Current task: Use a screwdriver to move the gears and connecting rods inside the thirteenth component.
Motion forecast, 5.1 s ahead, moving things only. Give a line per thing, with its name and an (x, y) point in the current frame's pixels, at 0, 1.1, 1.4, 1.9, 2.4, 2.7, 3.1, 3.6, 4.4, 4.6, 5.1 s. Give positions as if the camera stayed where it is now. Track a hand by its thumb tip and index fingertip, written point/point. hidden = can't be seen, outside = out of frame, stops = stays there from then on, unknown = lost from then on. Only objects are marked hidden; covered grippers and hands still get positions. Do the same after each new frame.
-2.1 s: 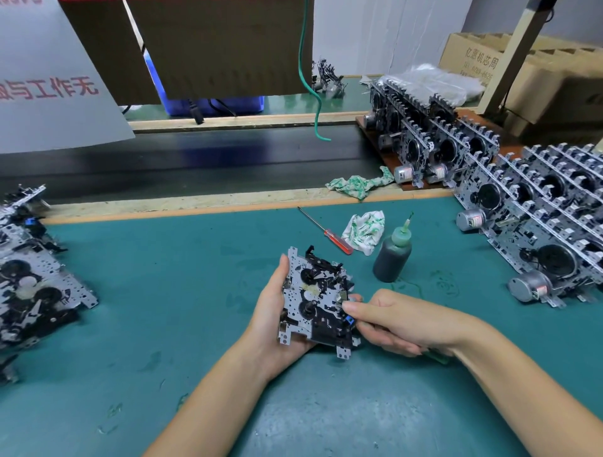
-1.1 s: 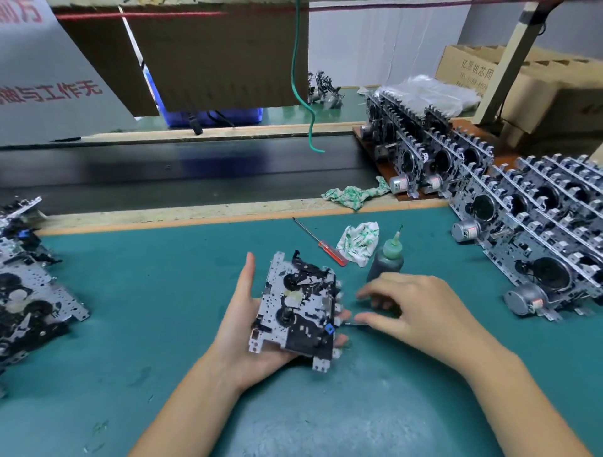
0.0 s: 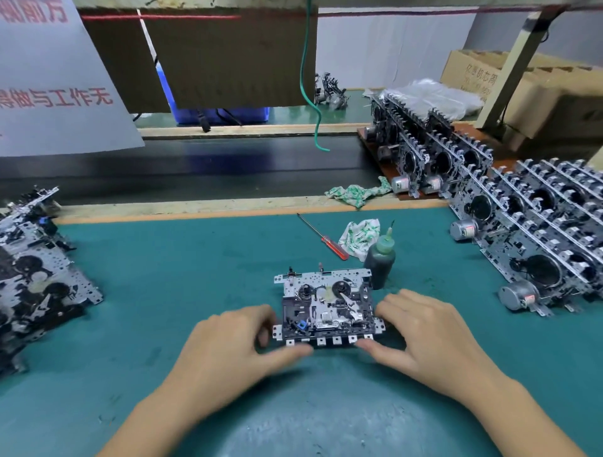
metal cassette mechanism: (327, 307) (324, 311) (326, 313) (327, 318) (327, 316) (325, 317) (326, 319) (322, 317) (317, 307) (304, 299) (302, 297)
dark oil bottle with green nozzle: (381, 261) (381, 261) (381, 261) (381, 261) (381, 261) (381, 261) (381, 261) (381, 261) (381, 261) (381, 261) (409, 261)
left hand: (308, 352)/(267, 336) (321, 345)/(266, 356) (322, 373)/(267, 353) (314, 370)/(265, 364) (322, 372)/(265, 360) (317, 361)/(260, 360) (324, 369)/(267, 366) (319, 362)/(262, 362) (315, 349)/(257, 352) (310, 341)/(273, 344) (308, 334)/(263, 346)
right hand: (358, 338)/(389, 330) (342, 355)/(385, 341) (347, 342)/(387, 339) (350, 352)/(390, 343) (350, 349)/(392, 346) (347, 356)/(389, 350) (346, 357)/(387, 347) (343, 356)/(383, 350) (345, 336)/(371, 328) (391, 262)/(414, 245) (402, 246)/(416, 241)

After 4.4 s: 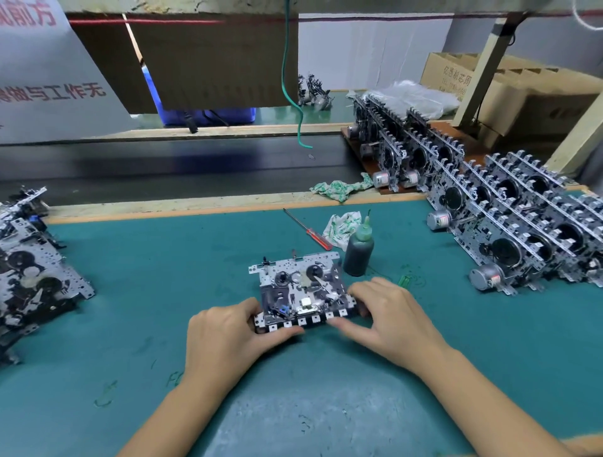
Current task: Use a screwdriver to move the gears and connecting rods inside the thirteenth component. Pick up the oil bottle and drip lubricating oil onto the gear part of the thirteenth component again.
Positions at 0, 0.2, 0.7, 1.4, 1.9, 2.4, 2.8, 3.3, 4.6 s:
metal cassette mechanism: (301, 291) (289, 285) (287, 283) (286, 282) (286, 283) (285, 282) (279, 277) (283, 284) (307, 286)
dark oil bottle with green nozzle: (359, 249) (359, 249) (384, 245) (371, 265) (364, 268) (368, 266) (399, 243) (405, 239) (404, 243)
left hand: (299, 328)/(246, 333) (295, 322)/(261, 329) (293, 315)/(251, 329) (294, 316)/(254, 327) (293, 316)/(250, 330) (291, 312)/(249, 330) (289, 310)/(239, 326) (308, 302)/(266, 281) (293, 338)/(285, 243)
right hand: (328, 317)/(353, 310) (369, 247)/(389, 231) (379, 233)/(390, 227) (364, 251)/(359, 260) (353, 254)/(354, 265) (359, 250)/(358, 260) (401, 225)/(389, 241) (420, 218)/(398, 237) (414, 221)/(388, 237)

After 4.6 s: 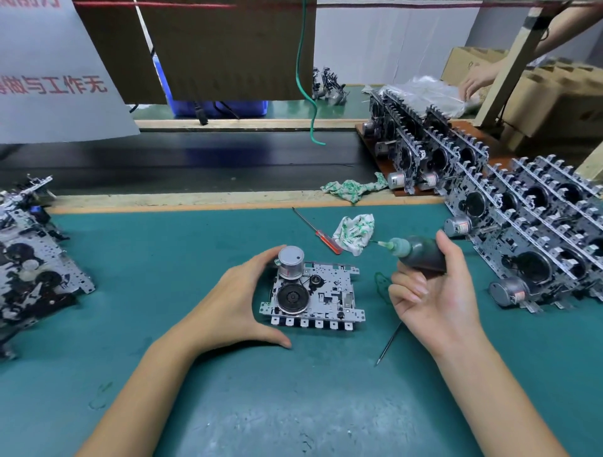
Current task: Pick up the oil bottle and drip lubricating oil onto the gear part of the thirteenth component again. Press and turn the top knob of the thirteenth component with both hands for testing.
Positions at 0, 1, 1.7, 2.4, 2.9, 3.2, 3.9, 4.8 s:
metal cassette mechanism: (314, 294) (322, 303) (302, 282) (311, 305) (300, 282) (319, 285) (330, 302) (330, 302)
dark oil bottle with green nozzle: (422, 253) (398, 261) stops
left hand: (297, 349)/(293, 246) (305, 287)/(300, 263) (271, 284)/(293, 265) (291, 343)/(300, 290) (343, 353)/(303, 293) (316, 294)/(287, 302) (309, 284)/(324, 268) (305, 281)/(320, 266)
right hand: (434, 229)/(404, 245) (374, 264)/(396, 238) (321, 298)/(335, 237) (318, 316)/(322, 275) (336, 276)/(338, 269) (318, 301)/(333, 276) (325, 306)/(330, 278) (370, 274)/(378, 305)

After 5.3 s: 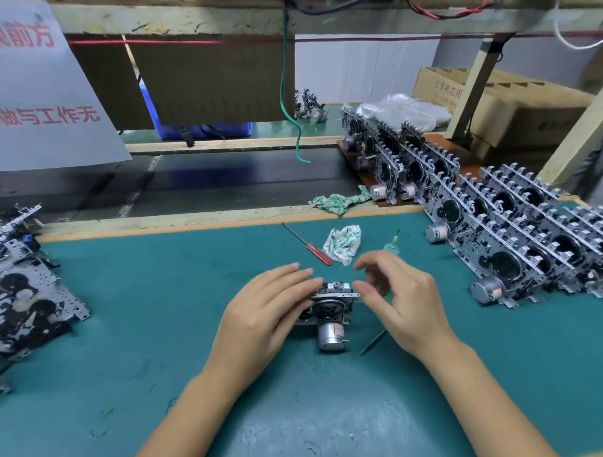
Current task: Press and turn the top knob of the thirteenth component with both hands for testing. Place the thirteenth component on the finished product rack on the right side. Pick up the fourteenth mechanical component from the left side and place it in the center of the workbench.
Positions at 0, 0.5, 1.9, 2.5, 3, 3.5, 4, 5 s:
metal cassette mechanism: (324, 310) (334, 316) outside hidden hidden hidden hidden hidden
metal cassette mechanism: (34, 305) (34, 305) (34, 305) (34, 305) (15, 293) (123, 283) (295, 293) (324, 318)
left hand: (305, 294)/(312, 276) (317, 290)/(301, 291) outside (106, 364)/(108, 339) outside (57, 271)/(38, 228) (328, 305)/(335, 302) (309, 357)/(294, 254)
right hand: (352, 277)/(351, 274) (334, 297)/(357, 300) outside (155, 361)/(158, 335) (28, 287)/(40, 236) (145, 258)/(126, 253) (338, 273)/(317, 268) (351, 277)/(340, 271)

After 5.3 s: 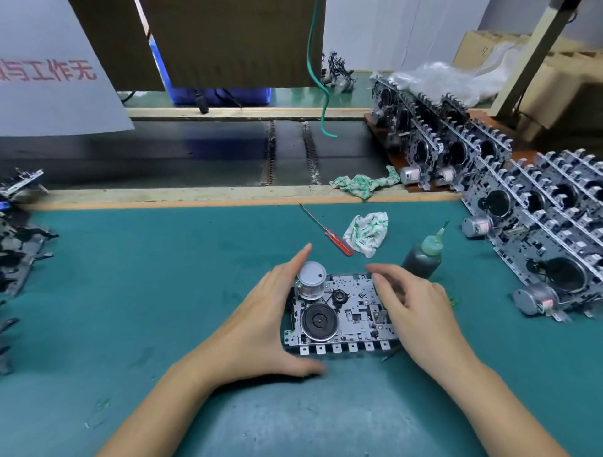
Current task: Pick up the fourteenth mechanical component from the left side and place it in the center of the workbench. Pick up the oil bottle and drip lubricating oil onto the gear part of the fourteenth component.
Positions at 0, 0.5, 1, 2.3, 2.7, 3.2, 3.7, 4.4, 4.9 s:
metal cassette mechanism: (339, 312) (339, 312) (340, 313) (346, 312) (330, 297) (322, 308) (329, 310) (337, 313) (328, 322)
dark oil bottle with green nozzle: (423, 260) (423, 260) (423, 260) (442, 241) (475, 265) (416, 291) (414, 290) (408, 253) (411, 265)
left hand: (328, 372)/(320, 248) (327, 371)/(323, 255) (329, 374)/(324, 256) (330, 278)/(319, 249) (344, 282)/(374, 284) (339, 285)/(327, 313) unknown
right hand: (375, 273)/(362, 265) (375, 274)/(361, 267) (406, 248)/(388, 248) (438, 232)/(432, 222) (515, 246)/(447, 246) (396, 275)/(410, 275) (396, 271)/(398, 280) (388, 258)/(416, 238) (369, 294)/(378, 256)

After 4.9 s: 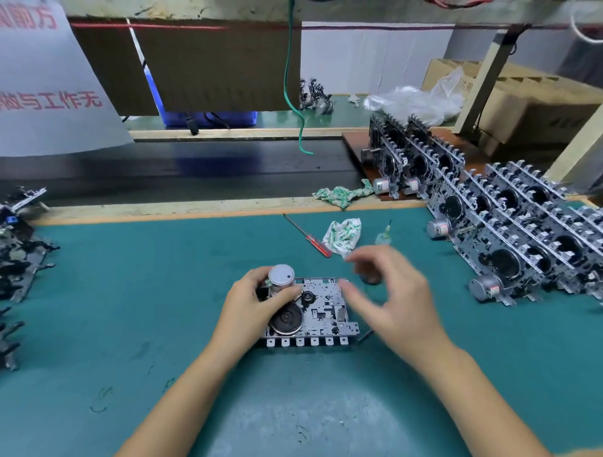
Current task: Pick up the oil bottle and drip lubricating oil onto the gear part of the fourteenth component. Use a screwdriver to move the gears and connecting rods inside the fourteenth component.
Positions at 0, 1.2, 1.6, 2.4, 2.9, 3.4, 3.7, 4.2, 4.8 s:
metal cassette mechanism: (306, 310) (281, 304) (292, 312) (292, 314) (294, 315) (298, 319) (297, 315) (293, 310) (324, 334)
green-handled screwdriver: (367, 335) (367, 335) (369, 307) (370, 350) (371, 348) (376, 344) (377, 347) (368, 299) (372, 304)
left hand: (301, 288)/(293, 272) (232, 250)/(316, 270) (254, 265)/(319, 288) (262, 274)/(319, 292) (266, 273)/(318, 294) (272, 275)/(320, 298) (263, 276)/(321, 295) (242, 267)/(316, 290) (253, 264)/(283, 303)
right hand: (337, 280)/(344, 250) (351, 323)/(350, 311) (345, 298)/(348, 303) (316, 315)/(336, 354) (317, 314)/(355, 354) (315, 318)/(366, 349) (327, 312)/(370, 359) (344, 278)/(337, 300) (351, 371)/(378, 344)

